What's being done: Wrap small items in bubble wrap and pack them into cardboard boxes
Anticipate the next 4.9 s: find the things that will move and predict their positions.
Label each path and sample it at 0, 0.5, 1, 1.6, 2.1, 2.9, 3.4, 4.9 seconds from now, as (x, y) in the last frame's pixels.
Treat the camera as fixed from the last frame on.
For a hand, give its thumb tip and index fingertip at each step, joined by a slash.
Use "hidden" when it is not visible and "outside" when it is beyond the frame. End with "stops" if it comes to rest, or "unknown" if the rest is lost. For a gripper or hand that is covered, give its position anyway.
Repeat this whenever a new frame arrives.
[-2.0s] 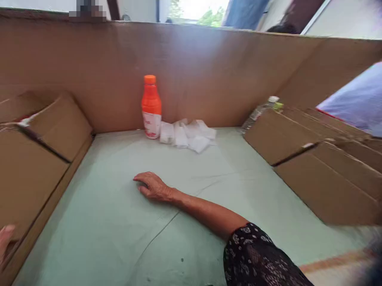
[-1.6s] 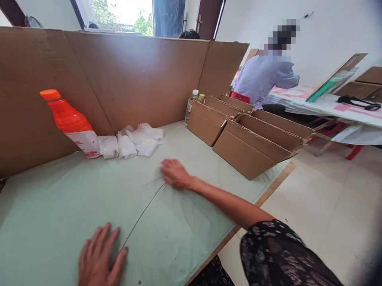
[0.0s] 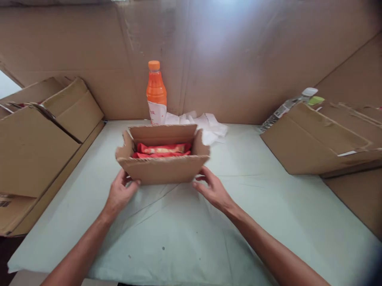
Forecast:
cardboard box with red snack bags: (164, 159) (135, 133) (138, 129) (150, 122) stops
bubble wrap strip: (172, 126) (172, 126) (172, 126) (172, 126) (195, 117) (195, 189) (191, 200) (192, 211)
left hand: (140, 181)/(136, 173) (126, 156)/(121, 152) (127, 155)/(122, 151) (135, 146)/(131, 142) (127, 146)/(121, 138) (193, 214)/(179, 189) (181, 241)/(178, 220) (180, 213)/(185, 200)
right hand: (194, 182)/(191, 167) (174, 139)/(165, 135) (183, 139)/(181, 135) (181, 143)/(178, 134) (204, 124)/(207, 110) (220, 175)/(218, 168) (209, 230)/(196, 208) (202, 226)/(196, 213)

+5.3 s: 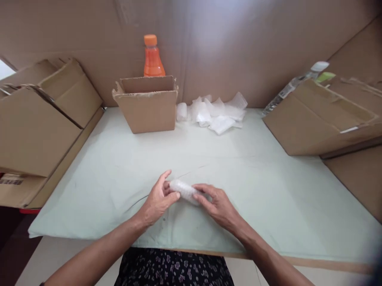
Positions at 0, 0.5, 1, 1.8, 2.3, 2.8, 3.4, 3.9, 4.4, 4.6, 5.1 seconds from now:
cardboard box with red snack bags: (148, 105) (148, 105) (147, 132) (150, 167) (164, 164) (170, 138) (98, 102) (103, 108) stops
cardboard box with white and purple packs: (310, 119) (310, 119) (310, 119) (310, 119) (310, 119) (310, 119) (310, 119) (310, 119) (310, 119) (317, 119) (312, 162)
bubble wrap strip: (184, 191) (201, 174) (229, 167) (157, 181) (166, 177) (166, 177) hidden hidden hidden hidden hidden
left hand: (181, 191)/(172, 170) (148, 113)/(147, 92) (143, 146)/(153, 145) (112, 211)/(124, 211) (125, 204)/(112, 186) (162, 207)/(148, 176) (123, 140)/(108, 125) (116, 141)/(105, 127) (145, 161)/(147, 149) (175, 189)/(182, 176) (198, 209)/(206, 198)
right hand: (195, 192)/(189, 187) (200, 175)/(194, 173) (226, 174)/(223, 164) (164, 170)/(169, 178) (202, 180)/(203, 172) (182, 148)/(188, 136) (114, 136)/(118, 122) (116, 147)/(117, 139) (243, 153)/(242, 145) (323, 121)/(328, 115) (380, 184)/(366, 186)

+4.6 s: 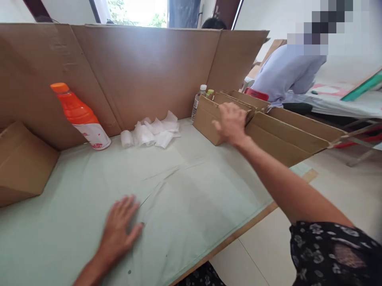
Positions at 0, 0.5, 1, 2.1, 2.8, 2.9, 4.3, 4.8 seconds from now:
cardboard box with white and purple packs: (215, 119) (223, 149) (219, 177) (88, 148) (76, 151) stops
bubble wrap sheet: (127, 138) (127, 138) (127, 138) (127, 138) (148, 164) (151, 168) (131, 201) (131, 210)
left hand: (134, 222)/(137, 204) (156, 232)/(161, 216) (178, 213)/(169, 182) (77, 176)/(72, 171) (138, 207)/(124, 172) (141, 214)/(137, 184) (114, 237)/(126, 222) (115, 225)/(121, 214)
right hand: (209, 123)/(211, 118) (240, 154)/(238, 157) unknown

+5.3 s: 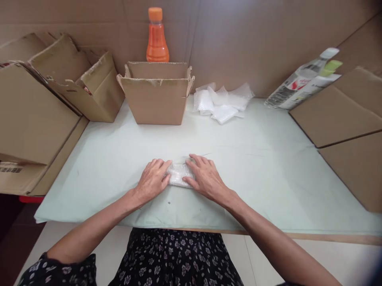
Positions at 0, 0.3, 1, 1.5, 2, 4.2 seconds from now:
cardboard box with white and purple packs: (158, 94) (158, 94) (160, 95) (155, 107) (155, 107) (154, 97)
bubble wrap sheet: (179, 175) (177, 182) (216, 169) (182, 175) (197, 178) (159, 90)
left hand: (166, 175)/(171, 162) (165, 179)/(176, 169) (147, 98)/(152, 98) (190, 173)/(174, 155) (175, 171)/(177, 156) (132, 78)/(131, 86)
right hand: (186, 179)/(185, 166) (185, 181)/(181, 176) (220, 169)/(222, 170) (188, 174)/(193, 180) (211, 169)/(218, 177) (183, 73)/(188, 88)

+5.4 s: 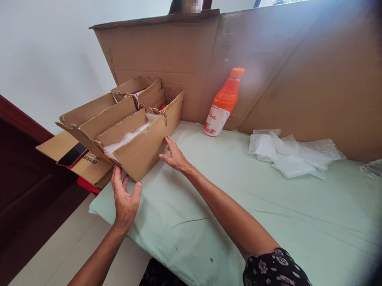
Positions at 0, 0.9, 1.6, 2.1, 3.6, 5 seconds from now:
cardboard box with white and purple packs: (135, 145) (151, 153) stops
cardboard box with red and beige snack bags: hidden hidden hidden outside (226, 137) (226, 137)
large bubble wrap sheet: (263, 145) (263, 145) (263, 145) (263, 145) (287, 198) outside
left hand: (140, 181)/(119, 164) (216, 257)/(233, 248) (262, 276)/(262, 248) (251, 275)/(254, 248) (226, 176)/(220, 162) outside/(244, 270)
right hand: (157, 154)/(162, 136) (330, 230)/(331, 216) unknown

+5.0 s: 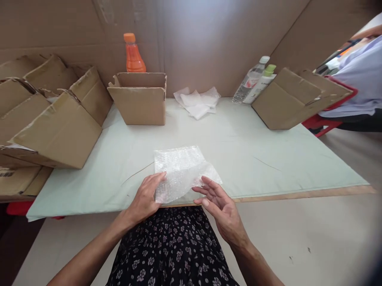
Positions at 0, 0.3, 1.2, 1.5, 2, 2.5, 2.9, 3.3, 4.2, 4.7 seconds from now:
large bubble wrap sheet: (182, 173) (180, 164) (177, 160) (175, 159) (179, 154) (175, 165) (181, 164) (181, 164) (182, 164) (179, 167)
left hand: (161, 194)/(168, 174) (163, 175)/(162, 165) (163, 169)/(167, 164) (165, 178)/(167, 168) (164, 162)/(158, 151) (164, 172)/(166, 171) (165, 189)/(169, 168) (173, 169)/(176, 162) (170, 159)/(168, 151) (175, 160)/(173, 144)
right hand: (204, 197)/(203, 177) (208, 174)/(214, 155) (191, 171)/(187, 160) (204, 167)/(194, 164) (194, 124)/(189, 119) (182, 161)/(173, 153) (187, 182)/(179, 177) (190, 180)/(186, 169) (187, 172)/(182, 167) (181, 168)/(177, 163)

